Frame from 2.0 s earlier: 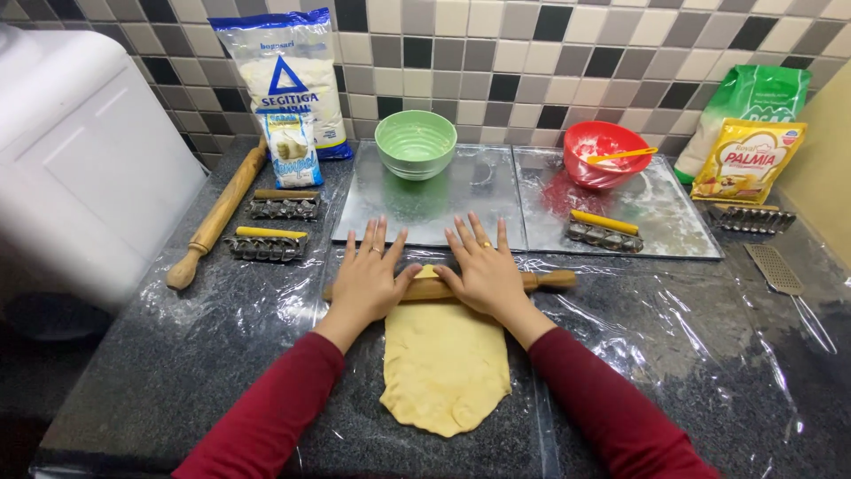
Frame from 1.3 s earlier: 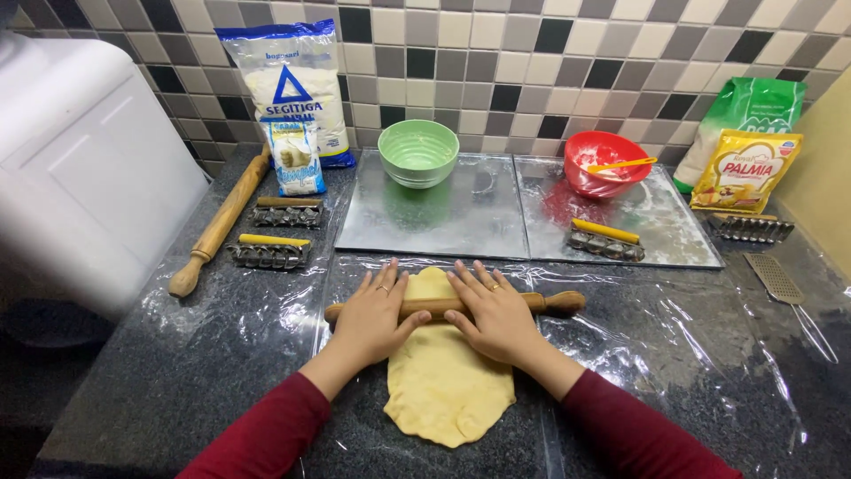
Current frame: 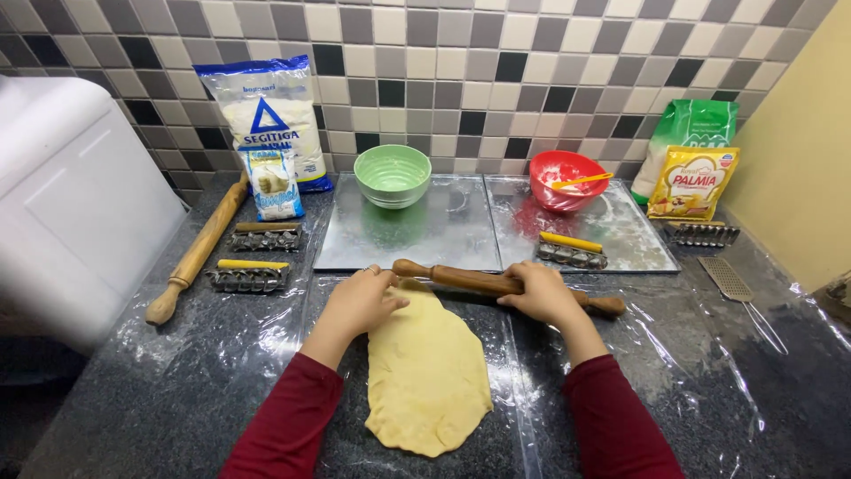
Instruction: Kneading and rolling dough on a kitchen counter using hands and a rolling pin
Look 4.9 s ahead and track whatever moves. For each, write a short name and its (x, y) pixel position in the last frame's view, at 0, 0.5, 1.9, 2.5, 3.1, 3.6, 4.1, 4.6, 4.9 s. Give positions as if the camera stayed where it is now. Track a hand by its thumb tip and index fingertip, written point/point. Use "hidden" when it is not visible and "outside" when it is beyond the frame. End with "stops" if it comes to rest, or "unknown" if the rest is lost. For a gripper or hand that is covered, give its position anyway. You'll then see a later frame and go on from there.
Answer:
dark wooden rolling pin: (503, 286) (561, 294) (584, 315) stops
pale yellow dough sheet: (427, 371) (426, 369) (435, 376) (474, 280) (426, 297) (417, 301) (430, 387) stops
left hand: (404, 303)/(394, 288) (403, 300)/(398, 283) (445, 295)/(445, 273) (420, 292)/(418, 277) (363, 253)/(369, 253) (378, 264)/(381, 260) (372, 328)/(369, 329) (410, 337)/(400, 327) (400, 337)/(397, 331)
right hand: (504, 302)/(505, 280) (549, 304)/(562, 287) (441, 343)/(448, 359) (560, 243)/(504, 241) (521, 283)/(481, 264) (478, 309)/(466, 296) (477, 350)/(479, 350) (458, 355)/(465, 344) (463, 356)/(471, 347)

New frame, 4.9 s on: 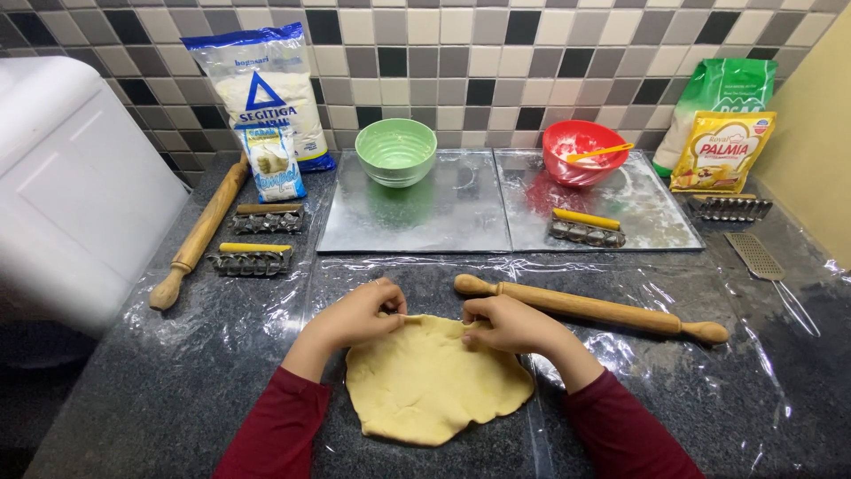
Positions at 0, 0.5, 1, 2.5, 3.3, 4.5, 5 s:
dark wooden rolling pin: (589, 309) (589, 309) (589, 309) (589, 309) (428, 392) (440, 347) (433, 331)
pale yellow dough sheet: (436, 377) (435, 375) (433, 371) (435, 375) (422, 354) (428, 377) (430, 372)
left hand: (402, 322)/(399, 317) (405, 310)/(408, 293) (388, 295)/(391, 286) (427, 358)/(404, 279) (419, 370)/(407, 303) (414, 344)/(394, 286) (421, 298)/(404, 256)
right hand: (467, 342)/(476, 333) (467, 343)/(475, 333) (466, 342)/(478, 332) (474, 319)/(465, 286) (433, 388)/(443, 352) (465, 349)/(471, 310) (449, 304)/(463, 265)

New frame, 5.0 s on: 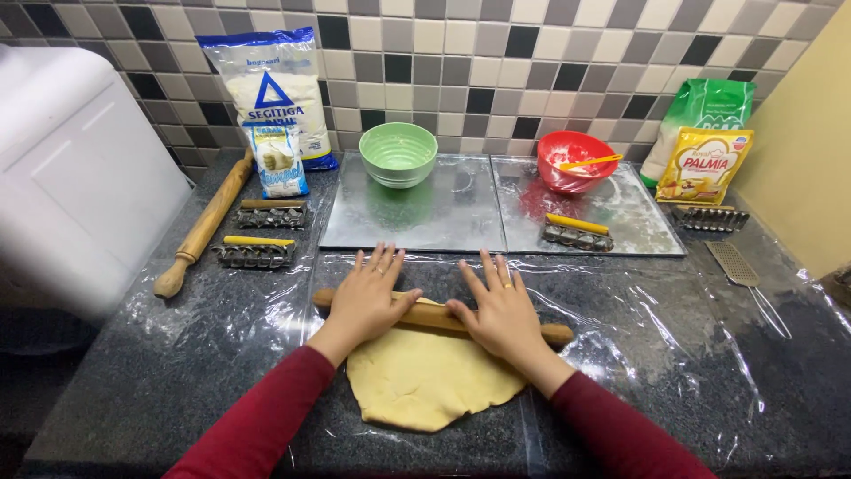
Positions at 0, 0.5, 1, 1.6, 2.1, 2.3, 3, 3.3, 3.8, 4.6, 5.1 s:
dark wooden rolling pin: (439, 318) (437, 331) (436, 317) (437, 330) (437, 318) (434, 292) (447, 300) (443, 319) (488, 286) (505, 270) (512, 284)
left hand: (421, 294)/(405, 254) (423, 331)/(408, 274) (424, 291)/(414, 257) (414, 313)/(417, 274) (415, 285)/(417, 260) (410, 244)/(402, 226) (429, 235)/(413, 217) (424, 275)/(409, 249) (418, 296)/(421, 261) (403, 313)/(400, 284) (415, 301)/(404, 287)
right hand: (448, 300)/(462, 264) (443, 329)/(455, 290) (434, 314)/(447, 269) (443, 329)/(442, 305) (441, 312)/(445, 298) (432, 275)/(441, 259) (433, 278)/(441, 260) (425, 344)/(430, 291) (499, 300)/(493, 278) (512, 278)/(512, 264) (461, 306)/(471, 307)

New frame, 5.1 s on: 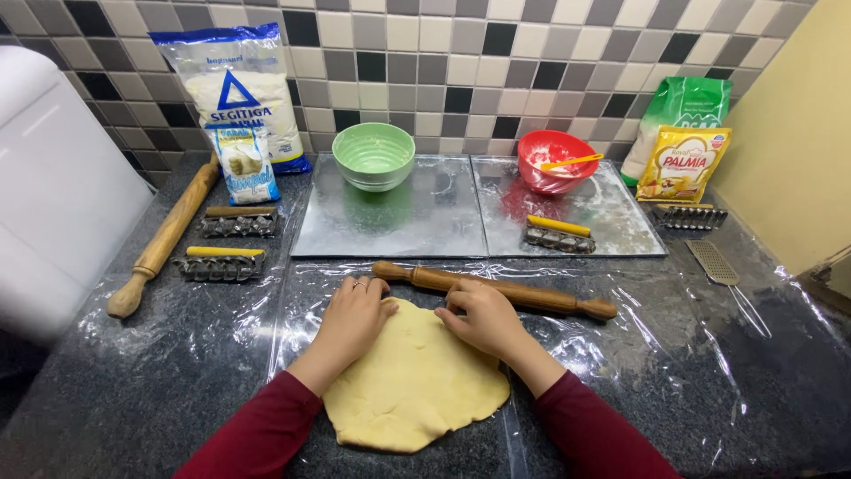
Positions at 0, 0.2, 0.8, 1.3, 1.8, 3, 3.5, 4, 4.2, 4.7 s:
pale yellow dough sheet: (415, 377) (415, 379) (410, 383) (463, 308) (364, 389) (397, 336) (409, 401) stops
left hand: (394, 308)/(383, 294) (398, 302)/(389, 299) (384, 289)/(391, 270) (413, 324)/(422, 300) (372, 308)/(384, 298) (338, 294)/(352, 293) (401, 332)/(375, 334) (389, 318)/(392, 295) (396, 336)/(394, 297) (399, 325)/(414, 286)
right hand: (442, 314)/(453, 314) (437, 312)/(438, 298) (415, 328)/(415, 337) (520, 261)/(501, 244) (437, 319)/(369, 363) (466, 317)/(439, 297) (439, 331)/(449, 324) (441, 328)/(442, 306) (443, 325)/(441, 305) (445, 313)/(444, 288)

